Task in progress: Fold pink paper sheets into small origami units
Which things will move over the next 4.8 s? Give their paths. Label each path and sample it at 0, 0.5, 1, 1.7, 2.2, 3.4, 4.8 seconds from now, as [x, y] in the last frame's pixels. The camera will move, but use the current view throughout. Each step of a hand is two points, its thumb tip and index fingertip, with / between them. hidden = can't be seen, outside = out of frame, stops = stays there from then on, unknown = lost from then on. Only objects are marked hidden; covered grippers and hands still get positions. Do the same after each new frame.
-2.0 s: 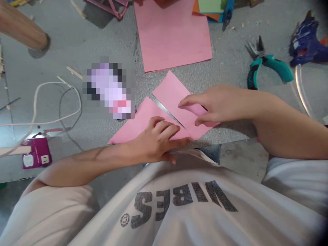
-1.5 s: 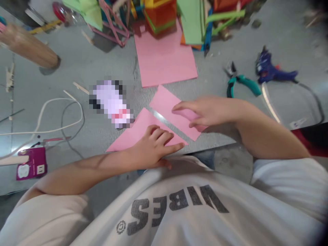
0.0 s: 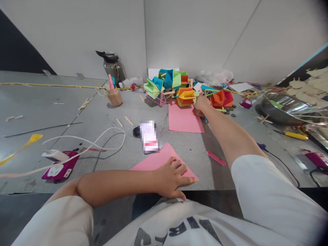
pink paper square with diagonal crease: [161, 159] [161, 159] [165, 162] [179, 152] [189, 138] [191, 134] [192, 128]
narrow pink paper strip: [203, 92] [204, 91] [205, 103] stops
left hand: [187, 204]/[196, 179] [186, 203]/[195, 179] [184, 197]/[189, 184] [183, 130]/[178, 130] [194, 162]/[183, 130] [182, 138]/[178, 140] [173, 131]/[171, 130]

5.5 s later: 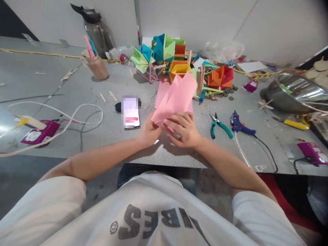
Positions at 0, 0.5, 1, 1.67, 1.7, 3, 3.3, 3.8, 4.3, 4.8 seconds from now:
pink paper square with diagonal crease: [175, 99] [165, 92] [172, 97] [175, 110] [175, 110] [175, 108] [173, 110] [172, 115] [179, 147] [172, 146]
small pink utility knife: [199, 139] [198, 139] [182, 111] stops
left hand: [171, 124]/[168, 115] [155, 104]/[149, 100] [157, 109]/[151, 104] [160, 111]/[154, 119] [159, 111]/[153, 119] [156, 107]/[153, 113] [156, 108]/[151, 114] [156, 107]/[149, 112] [169, 128]/[164, 128] [166, 121]/[164, 118]
right hand: [168, 133]/[163, 124] [195, 139]/[193, 131] [195, 101]/[195, 104] [190, 107]/[192, 106] [190, 107]/[192, 107] [194, 106]/[193, 109] [193, 104]/[194, 112] [187, 114]/[191, 115] [170, 135]/[168, 125] [172, 131]/[166, 119]

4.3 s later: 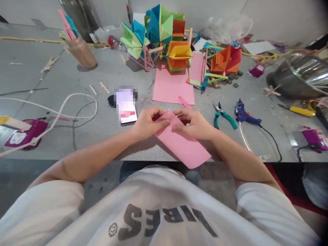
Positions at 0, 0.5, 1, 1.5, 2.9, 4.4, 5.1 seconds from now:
pink paper square with diagonal crease: [182, 142] [174, 142] [173, 141] [173, 142] [178, 144] [178, 141] [171, 145]
left hand: [170, 122]/[165, 122] [166, 115]/[164, 111] [164, 114]/[167, 112] [164, 115]/[168, 111] [167, 116]/[166, 114] [167, 113]/[167, 111] [165, 112]/[163, 107]
right hand: [172, 129]/[169, 118] [173, 125]/[166, 112] [173, 124]/[168, 110] [172, 124]/[168, 111] [180, 111]/[181, 117] [183, 107]/[188, 116] [176, 113]/[179, 116]

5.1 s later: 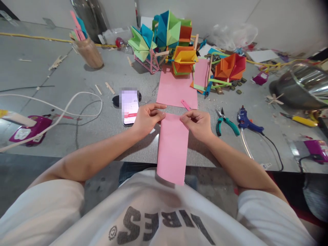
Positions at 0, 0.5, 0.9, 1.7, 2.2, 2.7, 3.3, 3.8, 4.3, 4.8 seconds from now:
pink paper square with diagonal crease: [173, 148] [166, 148] [164, 155] [170, 145] [172, 141] [173, 139] [170, 112] [170, 119] [168, 126] [169, 132]
left hand: [168, 115]/[167, 110] [169, 117]/[163, 121] [178, 128]/[169, 133] [176, 128]/[168, 131] [174, 124]/[167, 131] [176, 136]/[170, 134] [166, 114]/[158, 117] [170, 118]/[162, 117] [170, 116]/[165, 120] [172, 122]/[167, 124]
right hand: [179, 117]/[182, 120] [176, 119]/[178, 121] [172, 123]/[175, 124] [176, 118]/[180, 120] [181, 114]/[183, 115] [179, 116]/[183, 116] [179, 115]/[183, 122] [180, 112]/[184, 120] [176, 117]/[181, 124] [184, 108]/[187, 121]

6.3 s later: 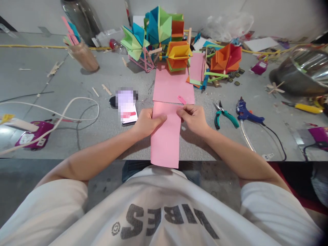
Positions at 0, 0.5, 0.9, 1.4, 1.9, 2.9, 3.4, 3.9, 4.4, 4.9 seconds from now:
pink paper square with diagonal crease: [166, 135] [167, 137] [169, 136] [170, 139] [172, 140] [183, 151] [174, 135] [188, 112] [176, 94] [175, 132]
left hand: [169, 117]/[165, 120] [162, 107]/[158, 104] [160, 109]/[161, 107] [163, 112]/[164, 110] [161, 110]/[162, 109] [172, 124]/[166, 128] [170, 125]/[166, 128] [169, 123]/[165, 125] [162, 104]/[157, 104] [170, 113]/[166, 115]
right hand: [174, 109]/[180, 118] [175, 109]/[179, 117] [175, 107]/[181, 117] [173, 110]/[180, 120] [174, 113]/[177, 119] [168, 124]/[171, 128] [179, 108]/[181, 112] [199, 87]/[201, 94] [200, 85]/[200, 92] [177, 113]/[176, 115]

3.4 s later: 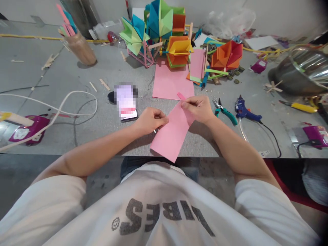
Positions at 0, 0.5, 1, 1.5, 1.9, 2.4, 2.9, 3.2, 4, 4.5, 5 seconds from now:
pink paper square with diagonal crease: [173, 132] [188, 109] [177, 91] [175, 128] [170, 134] [170, 134] [168, 132] [168, 131] [168, 127] [167, 130] [165, 127]
left hand: [170, 121]/[165, 124] [169, 120]/[165, 122] [162, 100]/[157, 100] [170, 109]/[166, 111] [167, 111]/[167, 115] [169, 112]/[164, 121] [168, 111]/[160, 122] [167, 111]/[157, 122] [165, 104]/[154, 118] [165, 105]/[155, 119] [163, 102]/[152, 117]
right hand: [180, 105]/[181, 109] [199, 84]/[202, 91] [201, 82]/[201, 89] [177, 109]/[176, 111] [171, 110]/[171, 114] [171, 111]/[172, 116] [171, 111]/[172, 119] [168, 113]/[170, 118] [184, 103]/[183, 117] [176, 106]/[176, 111] [180, 101]/[184, 111]

